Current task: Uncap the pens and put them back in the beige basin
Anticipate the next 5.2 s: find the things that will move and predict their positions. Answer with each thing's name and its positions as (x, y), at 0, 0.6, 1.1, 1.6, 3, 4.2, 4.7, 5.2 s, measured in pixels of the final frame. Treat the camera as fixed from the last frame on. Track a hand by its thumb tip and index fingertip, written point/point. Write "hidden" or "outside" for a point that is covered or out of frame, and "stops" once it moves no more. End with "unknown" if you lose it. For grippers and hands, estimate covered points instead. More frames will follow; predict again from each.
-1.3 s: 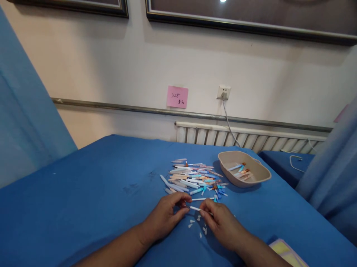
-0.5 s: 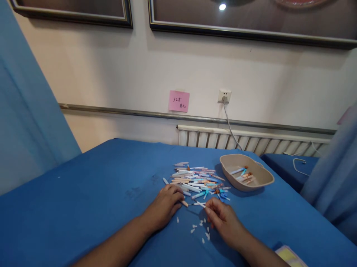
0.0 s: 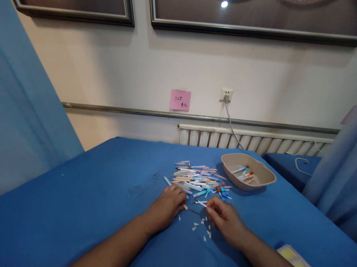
white pen refill: (203, 205) (204, 205) (204, 204) (207, 201) hidden (201, 207) (204, 205) (206, 198)
peach pen barrel: (184, 205) (185, 205) (187, 200) (184, 192) (193, 212) (182, 197) (177, 190) (180, 192)
left hand: (187, 207)/(187, 208) (185, 206)/(187, 205) (188, 203)/(186, 200) (186, 193)/(186, 193) (197, 216)/(195, 216) (187, 196)/(181, 201) (182, 187)/(177, 194) (186, 191)/(180, 196)
right hand: (207, 208)/(208, 214) (207, 209)/(208, 214) (207, 208)/(208, 214) (211, 204)/(211, 210) (210, 213)/(202, 203) (205, 209)/(208, 217) (207, 206)/(211, 215) (209, 201)/(211, 209)

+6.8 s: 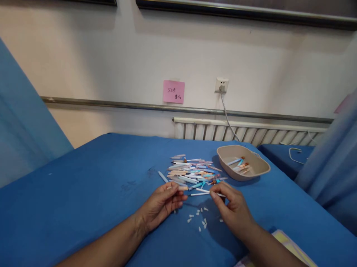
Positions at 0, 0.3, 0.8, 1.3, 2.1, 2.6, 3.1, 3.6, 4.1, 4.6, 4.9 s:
white pen refill: (208, 191) (208, 194) (202, 197) hidden hidden (198, 191) (182, 178) (183, 177) (185, 178) (177, 170) (170, 167)
peach pen barrel: (178, 188) (178, 190) (181, 194) (188, 208) (192, 216) (189, 199) (177, 187) (177, 185) (180, 185) (170, 180) (164, 176)
left hand: (181, 187)/(179, 189) (182, 187)/(179, 190) (187, 194)/(183, 196) (196, 212)/(191, 211) (197, 219)/(199, 225) (193, 203)/(192, 204) (180, 187)/(180, 188) (179, 187)/(179, 187) (181, 188)/(181, 189) (172, 181)/(173, 180) (167, 177)/(168, 177)
right hand: (213, 194)/(212, 200) (213, 195)/(212, 202) (207, 199)/(206, 204) (202, 207)/(197, 197) (207, 208)/(194, 196) (223, 176)/(218, 176) (216, 189)/(216, 192) (218, 198)/(217, 196) (217, 197)/(218, 197) (218, 197)/(219, 196) (216, 193)/(216, 193)

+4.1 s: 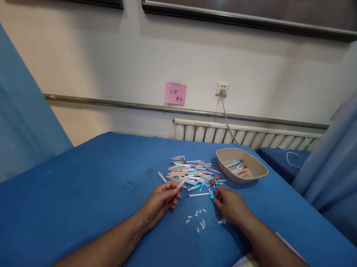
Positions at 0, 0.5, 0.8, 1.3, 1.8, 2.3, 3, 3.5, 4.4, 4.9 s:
white pen refill: (185, 179) (176, 171) (170, 168) (173, 171) (178, 175) (192, 187) (192, 191) (190, 193) (192, 189) (191, 189)
peach pen barrel: (179, 186) (170, 180) (164, 177) (166, 183) (172, 183) (184, 194) stops
light blue pen barrel with teal end: (194, 188) (194, 188) (194, 188) (191, 190) (197, 185) (204, 180) (203, 182) (199, 185) (210, 178) (204, 188)
left hand: (180, 189)/(180, 190) (172, 182)/(173, 181) (167, 178)/(168, 178) (170, 181)/(172, 181) (177, 185)/(176, 186) (187, 197)/(186, 199) (187, 200)/(186, 202) (187, 199)/(186, 202) (185, 196)/(188, 193) (185, 197)/(188, 194)
right hand: (216, 199)/(217, 199) (216, 199)/(217, 198) (214, 194)/(214, 195) (200, 191)/(194, 190) unknown

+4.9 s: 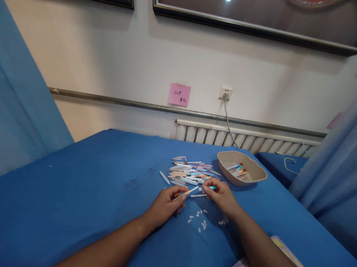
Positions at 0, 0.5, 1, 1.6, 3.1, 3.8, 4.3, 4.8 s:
white pen refill: (194, 189) (194, 199) hidden hidden hidden hidden hidden hidden
peach pen barrel: (184, 194) (186, 202) (187, 204) (181, 204) (183, 206) (182, 191) (183, 193) (185, 197)
light blue pen barrel with teal end: (208, 188) (202, 195) (199, 198) (199, 202) (199, 204) (190, 185) (191, 185) (194, 190)
left hand: (188, 196)/(190, 194) (193, 203)/(194, 202) (194, 205)/(195, 205) (193, 206)/(191, 202) (192, 210)/(192, 207) (186, 190)/(184, 195) (188, 192)/(184, 193) (191, 197)/(186, 198)
right hand: (203, 187)/(205, 190) (197, 195)/(199, 197) (195, 202)/(196, 201) (195, 202)/(198, 209) (192, 203)/(195, 208) (223, 186)/(221, 187) (221, 190)/(217, 185) (210, 179)/(212, 177)

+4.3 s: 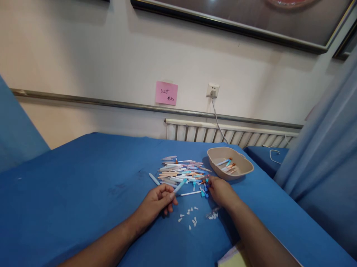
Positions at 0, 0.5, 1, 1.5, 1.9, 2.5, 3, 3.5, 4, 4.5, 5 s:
light blue pen barrel with teal end: (180, 186) (183, 190) (184, 191) (184, 191) (184, 192) (183, 193) (184, 191) (184, 190) (184, 192) stops
small blue pen cap: hidden (200, 177) (198, 181) (198, 182) (198, 182) (198, 182) (197, 182) (194, 183) stops
left hand: (177, 193)/(174, 195) (180, 198)/(176, 199) (180, 199)/(176, 200) (179, 197)/(176, 200) (178, 196)/(177, 200) (178, 197)/(178, 202) (178, 198)/(177, 200) (178, 196)/(176, 200) (179, 198)/(176, 202) (180, 202)/(177, 204) (180, 199)/(177, 203)
right hand: (212, 187)/(208, 183) (198, 178)/(201, 175) (194, 183)/(197, 179) (195, 185)/(197, 181) (195, 185)/(197, 180) (196, 186)/(196, 180) (195, 187)/(195, 181) (197, 184)/(193, 181) (194, 183)/(196, 189) (194, 183)/(203, 194) (203, 176)/(195, 183)

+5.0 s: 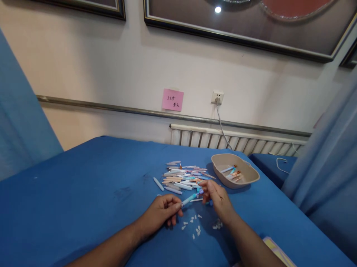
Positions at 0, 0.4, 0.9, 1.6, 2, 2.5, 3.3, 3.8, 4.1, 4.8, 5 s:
peach pen barrel: (181, 205) (182, 208) (182, 210) (202, 177) (227, 158) (225, 163) hidden hidden hidden hidden hidden
light blue pen barrel with teal end: (190, 199) (191, 201) (192, 202) (209, 170) (236, 156) (230, 162) (231, 170) stops
small blue pen cap: (200, 191) (199, 193) (199, 193) (216, 161) (243, 153) (235, 161) hidden hidden hidden hidden hidden
white pen refill: (196, 200) (196, 200) (196, 200) (196, 200) (196, 200) (196, 200) (196, 200) (196, 200) (193, 204) (190, 202) (189, 201)
pale gray-blue pen barrel: (173, 190) (173, 190) (173, 190) (173, 190) (173, 190) (173, 190) (173, 190) (173, 190) (173, 190) (170, 202) (170, 200)
left hand: (185, 204)/(181, 209) (185, 206)/(182, 214) (186, 208)/(183, 215) (208, 175)/(200, 183) (233, 158)/(228, 158) (227, 164)/(224, 161) (227, 159)/(225, 158) (155, 193)/(154, 197) (158, 198)/(158, 203) (170, 201)/(172, 205) (168, 197)/(168, 204)
right hand: (208, 183)/(200, 189) (200, 190)/(201, 193) (202, 188)/(201, 204) (201, 177)/(196, 188) (197, 182)/(192, 185) (191, 187)/(185, 170) (198, 184)/(193, 179) (202, 193)/(199, 193) (204, 204)/(197, 201) (199, 207)/(194, 208) (198, 206)/(194, 207)

